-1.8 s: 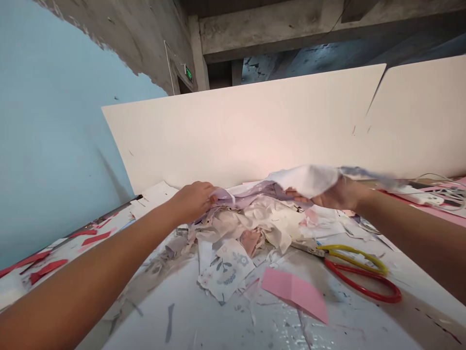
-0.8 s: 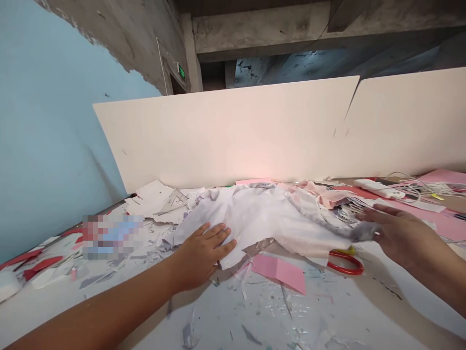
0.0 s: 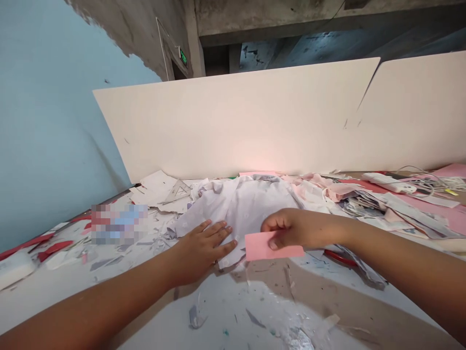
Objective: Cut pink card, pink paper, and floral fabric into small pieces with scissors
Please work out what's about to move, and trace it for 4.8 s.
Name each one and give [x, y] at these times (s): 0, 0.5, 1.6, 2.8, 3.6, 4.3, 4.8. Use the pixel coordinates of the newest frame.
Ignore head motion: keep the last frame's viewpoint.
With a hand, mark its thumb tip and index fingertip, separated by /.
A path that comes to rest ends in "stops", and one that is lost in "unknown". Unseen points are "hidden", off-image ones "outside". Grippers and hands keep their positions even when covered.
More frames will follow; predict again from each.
small pink card: [272, 246] [253, 242] [253, 237] [257, 235] hidden [258, 235] [257, 235]
red and yellow scissors: [339, 258] [339, 258] [339, 258] [338, 236] [342, 214] [339, 224] hidden
left hand: [214, 256]/[236, 245] [211, 255]/[224, 255] [240, 241]/[247, 243] [241, 243]/[258, 238] unknown
right hand: [275, 246]/[273, 248] [254, 242]/[250, 243] [264, 231]/[265, 225] [349, 247]/[344, 243] [340, 219]/[359, 233] [328, 233]/[342, 230] unknown

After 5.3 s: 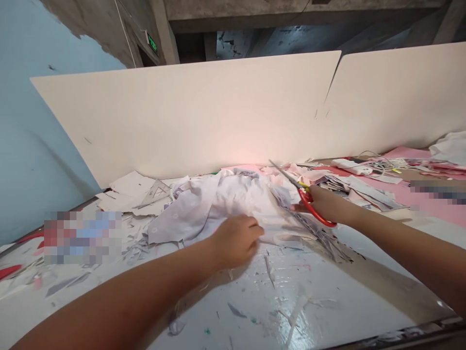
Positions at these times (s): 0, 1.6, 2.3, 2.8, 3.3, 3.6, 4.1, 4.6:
pale lavender floral fabric: [227, 201] [238, 210] [228, 207] stops
small pink card: hidden [201, 242] [294, 243] [303, 246] [295, 247] [298, 246] [301, 246] [307, 241]
red and yellow scissors: hidden [299, 211] [305, 206] [310, 202] [303, 214] [308, 214] [314, 211] hidden
left hand: [255, 242]/[259, 242] [197, 229]/[211, 213] [301, 239]/[303, 209] [299, 251]/[309, 253] [282, 245]/[299, 239] [291, 248]/[301, 240] [292, 247]/[303, 245] [315, 259]/[300, 254]

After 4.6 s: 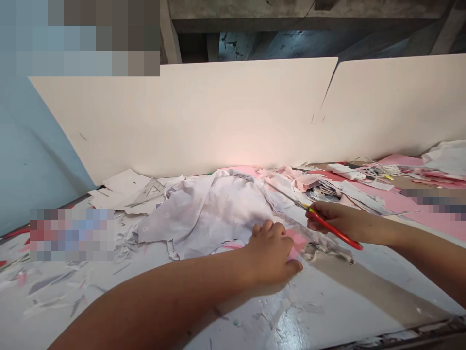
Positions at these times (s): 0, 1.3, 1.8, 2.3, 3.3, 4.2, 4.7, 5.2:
pale lavender floral fabric: [217, 211] [201, 210] [202, 223] [206, 216] [213, 205] [205, 194] [201, 197] [202, 198]
small pink card: [294, 244] [248, 256] [161, 213] [151, 204] hidden hidden hidden hidden
red and yellow scissors: hidden [261, 228] [261, 229] [265, 225] [270, 219] [295, 233] [290, 243] [298, 266]
left hand: [299, 262]/[287, 257] [231, 263]/[233, 265] [142, 215]/[146, 221] [144, 211]/[143, 215] [228, 244]/[240, 232] [220, 227]/[228, 218] [230, 230]/[239, 225] [232, 232]/[237, 224]

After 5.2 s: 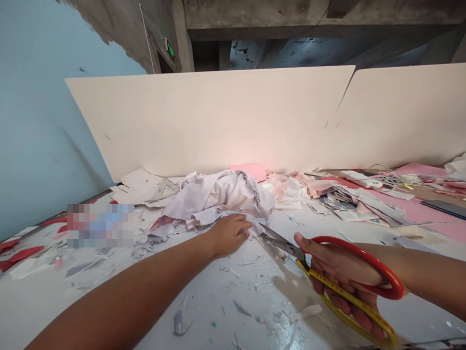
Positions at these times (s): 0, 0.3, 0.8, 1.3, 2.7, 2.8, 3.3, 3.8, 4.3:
red and yellow scissors: [320, 267] [311, 261] [301, 261] [299, 262] [282, 271] [284, 273] [285, 260] [281, 258] [311, 259]
left hand: [249, 232]/[253, 225] [249, 232]/[251, 224] [255, 231]/[252, 236] [254, 229]/[250, 235] [255, 233]/[249, 239] [255, 234]/[249, 239] [254, 234]/[249, 239] [254, 233]/[250, 237] [231, 220]/[234, 221]
right hand: [298, 234]/[320, 291] [289, 228]/[311, 281] [285, 225]/[294, 281] [283, 227]/[286, 282] [273, 243]/[274, 273] [273, 245]/[275, 273] [275, 229]/[270, 266] [273, 235]/[276, 264] [297, 231]/[307, 281]

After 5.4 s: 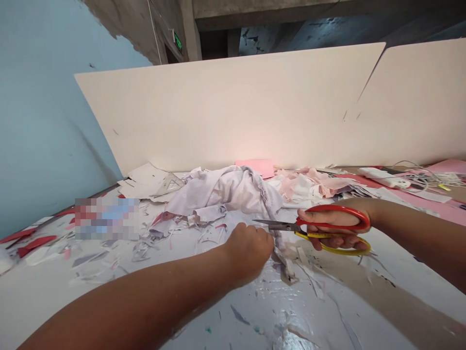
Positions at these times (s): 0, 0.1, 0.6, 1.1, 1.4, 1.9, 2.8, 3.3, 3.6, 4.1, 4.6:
red and yellow scissors: [315, 228] [309, 226] [304, 225] [292, 220] [284, 217] [268, 218] [284, 213] [278, 220] stops
small floral fabric rectangle: hidden hidden hidden hidden hidden hidden [233, 207] [243, 212] [231, 219] [222, 223] [217, 226]
left hand: [253, 252]/[260, 250] [254, 253]/[261, 252] [259, 254]/[264, 252] [261, 258]/[265, 254] [264, 258]/[266, 252] [266, 249]/[266, 248] [231, 187]/[227, 190] [235, 195]/[232, 198] [227, 207]/[223, 202] [208, 208]/[205, 203] [205, 221]/[203, 217]
right hand: [300, 210]/[323, 242] [294, 209]/[319, 236] [292, 218]/[315, 247] unknown

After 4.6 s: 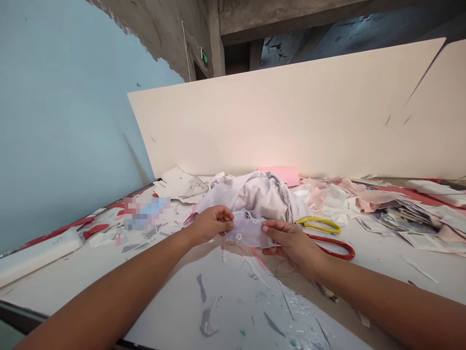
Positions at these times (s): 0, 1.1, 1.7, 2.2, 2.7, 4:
small pink card: hidden hidden [177, 201] [179, 187] [181, 172] [258, 218]
small floral fabric rectangle: [248, 231] [257, 253] [258, 245] [266, 234] [269, 221] [258, 205]
lavender fabric scrap: hidden hidden [178, 223] [179, 227] [181, 233] [181, 233]
left hand: [236, 225]/[233, 221] [159, 204]/[162, 201] [179, 209]/[172, 207] unknown
right hand: [262, 228]/[261, 229] [261, 243]/[266, 247] [264, 238]/[268, 239] [272, 231]/[275, 226] [275, 216]/[277, 212] [273, 221]/[274, 209]

